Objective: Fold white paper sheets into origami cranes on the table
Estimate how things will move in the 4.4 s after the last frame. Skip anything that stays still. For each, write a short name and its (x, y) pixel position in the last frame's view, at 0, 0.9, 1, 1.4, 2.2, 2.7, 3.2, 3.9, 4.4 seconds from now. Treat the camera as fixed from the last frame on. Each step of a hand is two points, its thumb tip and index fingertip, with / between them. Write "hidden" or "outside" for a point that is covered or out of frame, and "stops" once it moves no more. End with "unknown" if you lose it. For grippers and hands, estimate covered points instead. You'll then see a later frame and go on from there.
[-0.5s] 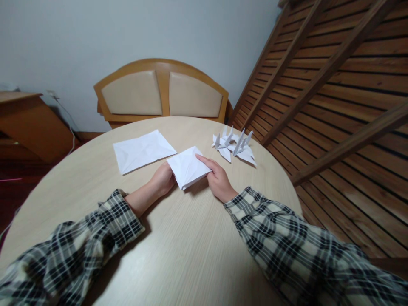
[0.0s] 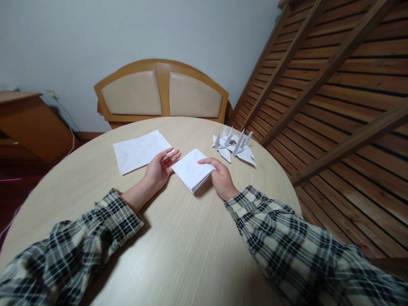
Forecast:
white folded origami paper: (193, 170) (188, 184) (188, 184) (187, 181) (191, 166) (188, 165) (185, 159) stops
left hand: (172, 153)/(176, 150) (186, 159)/(182, 168) (185, 159)/(182, 168) (183, 156)/(180, 164) (188, 162)/(190, 165) (184, 159)/(186, 161) (186, 160)/(188, 160) stops
right hand: (211, 173)/(199, 164) (204, 178)/(192, 179) (204, 178)/(191, 179) (205, 177)/(192, 175) (207, 170)/(197, 165) (204, 173)/(195, 168) (202, 166)/(197, 164) (206, 160)/(204, 152) (206, 160)/(204, 153)

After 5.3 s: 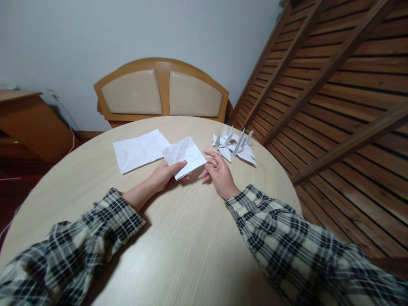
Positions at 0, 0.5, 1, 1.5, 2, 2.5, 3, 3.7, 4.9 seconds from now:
white folded origami paper: (185, 157) (184, 157) (186, 160) (187, 163) (188, 164) (187, 164) (190, 164) (195, 170) (192, 162)
left hand: (189, 163)/(189, 160) (187, 163)/(190, 160) (188, 166)/(189, 159) (189, 169)/(190, 166) (187, 169)/(190, 165) (193, 168)/(194, 164) (191, 172)/(192, 167) (196, 177)/(194, 175) (194, 174)/(191, 175)
right hand: (204, 162)/(203, 153) (202, 163)/(200, 156) (202, 163)/(200, 155) (202, 163)/(201, 160) (203, 163)/(201, 162) (201, 167)/(195, 165) (202, 163)/(207, 150) (200, 162)/(199, 163) (201, 161)/(203, 171)

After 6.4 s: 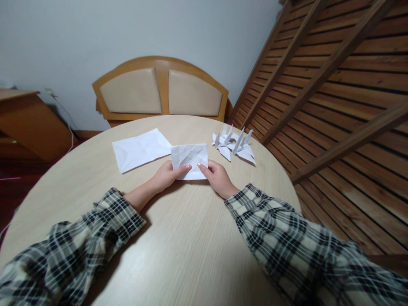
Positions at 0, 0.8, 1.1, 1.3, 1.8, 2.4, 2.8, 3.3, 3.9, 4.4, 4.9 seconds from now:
white folded origami paper: (191, 162) (194, 165) (195, 166) (194, 168) (194, 167) (192, 170) (191, 169) (192, 169) (191, 169) (190, 170) (188, 172)
left hand: (192, 167)/(192, 165) (193, 170)/(193, 171) (184, 155)/(189, 161) (175, 150)/(186, 156) (186, 161)/(187, 162) (187, 164)/(187, 162) (176, 152)/(191, 151) (184, 158)/(191, 155) (178, 156)/(185, 152) (187, 163)/(182, 153) (188, 166)/(177, 143)
right hand: (197, 165)/(197, 171) (202, 160)/(201, 169) (202, 161)/(200, 165) (201, 162)/(201, 168) (202, 161)/(204, 166) (195, 167)/(193, 164) (195, 167)/(194, 163) (196, 167)/(194, 164) (195, 167)/(193, 164) (195, 167)/(193, 164) (193, 172)/(190, 168)

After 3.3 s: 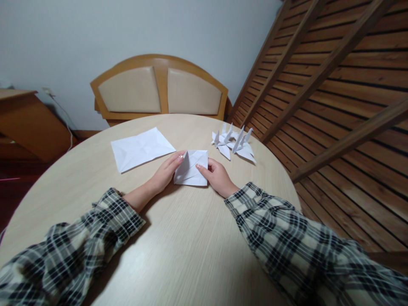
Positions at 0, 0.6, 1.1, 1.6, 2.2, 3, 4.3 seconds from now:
white folded origami paper: (192, 168) (191, 168) (190, 169) (187, 171) (188, 177) (197, 168) (204, 162)
left hand: (184, 157)/(190, 154) (178, 155)/(185, 151) (187, 163)/(181, 153) (187, 165)/(176, 142) (191, 168)/(183, 167) (194, 167)/(188, 178) (192, 168)/(187, 179)
right hand: (195, 166)/(193, 163) (195, 166)/(193, 164) (195, 167)/(192, 164) (193, 171)/(190, 167) (192, 171)/(191, 171) (202, 158)/(201, 159) unknown

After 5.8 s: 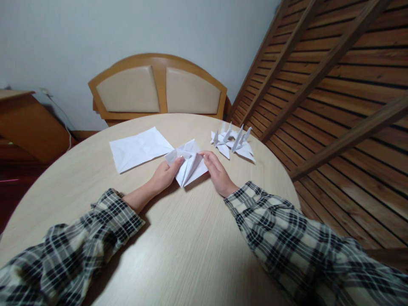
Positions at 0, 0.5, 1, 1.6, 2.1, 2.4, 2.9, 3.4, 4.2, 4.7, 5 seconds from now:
white folded origami paper: (188, 162) (188, 156) (189, 155) (189, 156) (188, 155) (188, 155) (190, 156) (192, 161) (196, 163) (193, 164) (191, 165)
right hand: (205, 156)/(199, 157) (201, 159)/(202, 157) (203, 158)/(201, 151) (201, 164)/(198, 150) (200, 164)/(197, 150) (201, 163)/(197, 150) (207, 163)/(196, 151) (211, 163)/(199, 156) (212, 161)/(204, 153) (210, 163)/(201, 156) (209, 164)/(201, 158)

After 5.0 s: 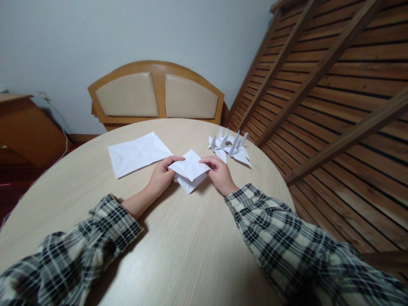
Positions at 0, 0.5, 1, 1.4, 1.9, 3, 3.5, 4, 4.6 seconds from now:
left hand: (178, 171)/(185, 162) (178, 170)/(183, 161) (174, 171)/(185, 161) (175, 168)/(181, 162) (175, 156)/(182, 160) (186, 163)/(185, 163) (187, 166)/(182, 167) (186, 165)/(184, 165) (181, 161)/(183, 166)
right hand: (207, 169)/(199, 163) (200, 168)/(201, 164) (200, 167)/(201, 164) (201, 168)/(197, 165) (199, 164)/(199, 163) (200, 162)/(200, 162) (199, 164)/(199, 163) (198, 164)/(199, 165) (210, 154)/(199, 164)

